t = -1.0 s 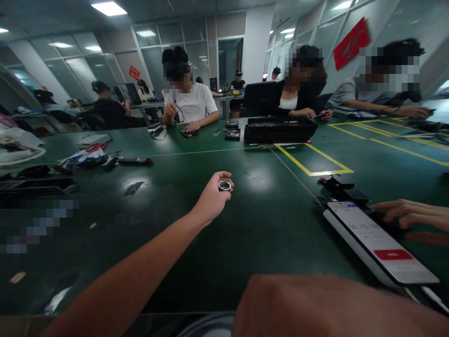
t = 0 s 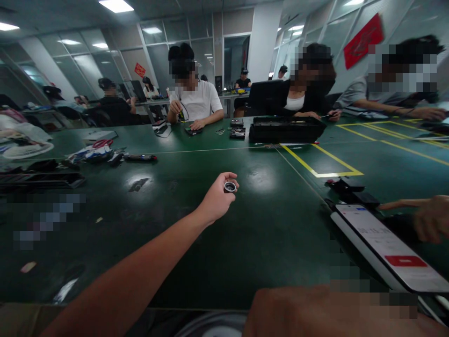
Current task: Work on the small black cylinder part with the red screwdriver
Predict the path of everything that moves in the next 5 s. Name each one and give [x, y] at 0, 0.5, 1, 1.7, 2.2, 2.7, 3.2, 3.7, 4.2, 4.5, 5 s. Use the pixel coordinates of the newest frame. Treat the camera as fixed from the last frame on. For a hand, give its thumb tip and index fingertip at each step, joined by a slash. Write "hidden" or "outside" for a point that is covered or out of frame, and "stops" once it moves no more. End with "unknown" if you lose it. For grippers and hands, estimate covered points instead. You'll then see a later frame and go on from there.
red screwdriver: hidden hidden [244, 199] [242, 182] [235, 182] [235, 181] [235, 181] [239, 177] [244, 176] [242, 177] [239, 180]
black cylinder with silver rim: [229, 187] [229, 188] [227, 189] [224, 191] [220, 190] [217, 190] [219, 190] [222, 192] [222, 189] stops
right hand: [412, 240]/[379, 230] outside/[287, 317] [242, 172]/[246, 191] [239, 166]/[244, 177] [236, 167]/[237, 176] [238, 168]/[236, 169] [237, 171]/[235, 172] [246, 166]/[243, 170] [254, 163]/[250, 169] [248, 166]/[246, 170] [241, 173]/[241, 177]

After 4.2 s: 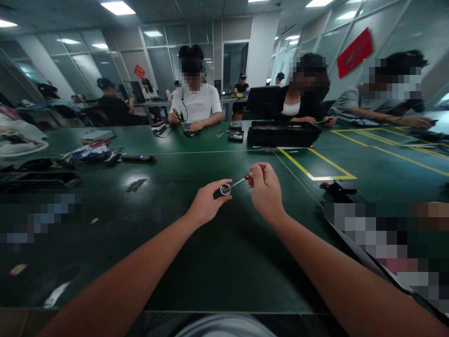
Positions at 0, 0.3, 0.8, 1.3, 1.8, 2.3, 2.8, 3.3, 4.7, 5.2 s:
red screwdriver: [245, 178] [243, 179] [240, 182] [240, 182] [238, 183] [237, 183] [245, 178] [241, 178] [238, 183] [244, 180]
black cylinder with silver rim: [222, 191] [223, 192] [221, 190] [219, 189] [218, 188] stops
left hand: [229, 197]/[232, 181] [229, 198]/[231, 180] [229, 196]/[230, 185] [228, 194]/[227, 184] [226, 194]/[226, 183] [224, 193]/[225, 182] [221, 190]/[223, 178] [222, 191]/[224, 180] [223, 193]/[223, 182] [220, 191]/[221, 180]
right hand: [255, 166]/[251, 171] [249, 168]/[247, 172] [242, 175]/[242, 178] [244, 173]/[239, 173] [241, 173]/[238, 173] [242, 175]/[238, 175] [256, 166]/[251, 175] [248, 167]/[244, 173] [245, 173]/[241, 170] [254, 167]/[249, 174]

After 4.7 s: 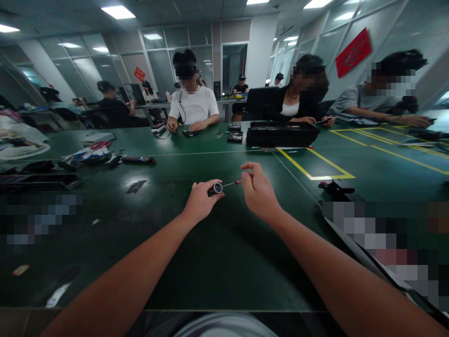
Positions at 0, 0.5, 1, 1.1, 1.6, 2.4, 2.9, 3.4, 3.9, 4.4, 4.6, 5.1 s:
red screwdriver: [236, 183] [242, 180] [239, 179] [238, 179] [234, 180] [236, 182] [241, 177] [242, 180] [239, 179] [242, 174] [246, 171] [245, 171]
black cylinder with silver rim: [215, 189] [214, 187] [216, 187] [216, 188] [214, 187] [216, 189] [217, 187] [217, 189] [216, 189] [211, 185] [212, 186] [231, 197]
left hand: [222, 193]/[222, 182] [219, 191]/[220, 180] [222, 192]/[222, 181] [222, 192]/[222, 181] [220, 192]/[220, 180] [221, 194]/[222, 181] [221, 192]/[223, 177] [221, 194]/[223, 180] [221, 194]/[223, 181] [218, 189]/[217, 181] [218, 190]/[218, 180] [236, 204]/[235, 197]
right hand: [243, 173]/[239, 170] [252, 167]/[247, 174] [245, 169]/[241, 173] [243, 169]/[241, 175] [239, 173]/[236, 177] [240, 174]/[237, 173] [249, 169]/[245, 175] [250, 169]/[245, 175] [246, 170]/[243, 174] [252, 168]/[249, 170] stops

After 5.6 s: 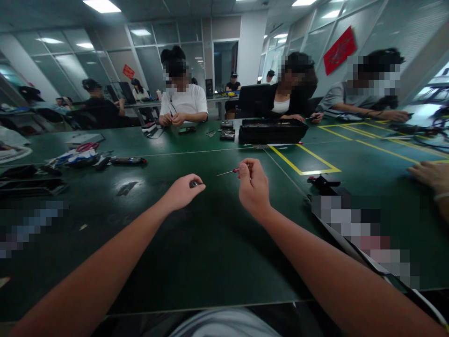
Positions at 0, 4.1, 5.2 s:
red screwdriver: [234, 170] [228, 174] [222, 180]
black cylinder with silver rim: hidden [97, 197] [202, 190]
left hand: [204, 186]/[202, 186] [102, 194]/[106, 186] [207, 194]/[209, 181]
right hand: [242, 164]/[239, 167] [235, 168]/[232, 171] [227, 176]/[225, 174]

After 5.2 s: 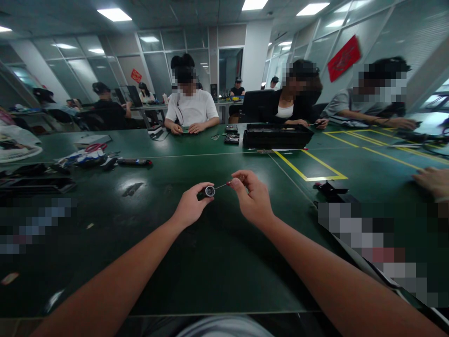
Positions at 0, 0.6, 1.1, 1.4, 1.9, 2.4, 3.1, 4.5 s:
right hand: [233, 180]/[231, 178] [234, 176]/[236, 181] [227, 180]/[239, 193] [230, 182]/[229, 180] [231, 179]/[227, 181] [235, 179]/[228, 175] [243, 170]/[239, 175] [235, 179]/[230, 176]

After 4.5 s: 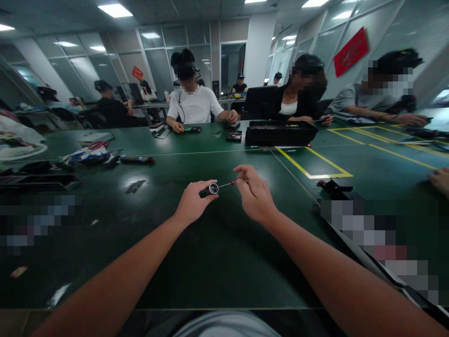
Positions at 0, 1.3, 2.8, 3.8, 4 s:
red screwdriver: [232, 183] [240, 179] [231, 186] [242, 181] [238, 180]
right hand: [238, 177]/[232, 174] [250, 167]/[245, 173] [234, 176]/[232, 183] [250, 169]/[247, 176] [247, 168]/[244, 174]

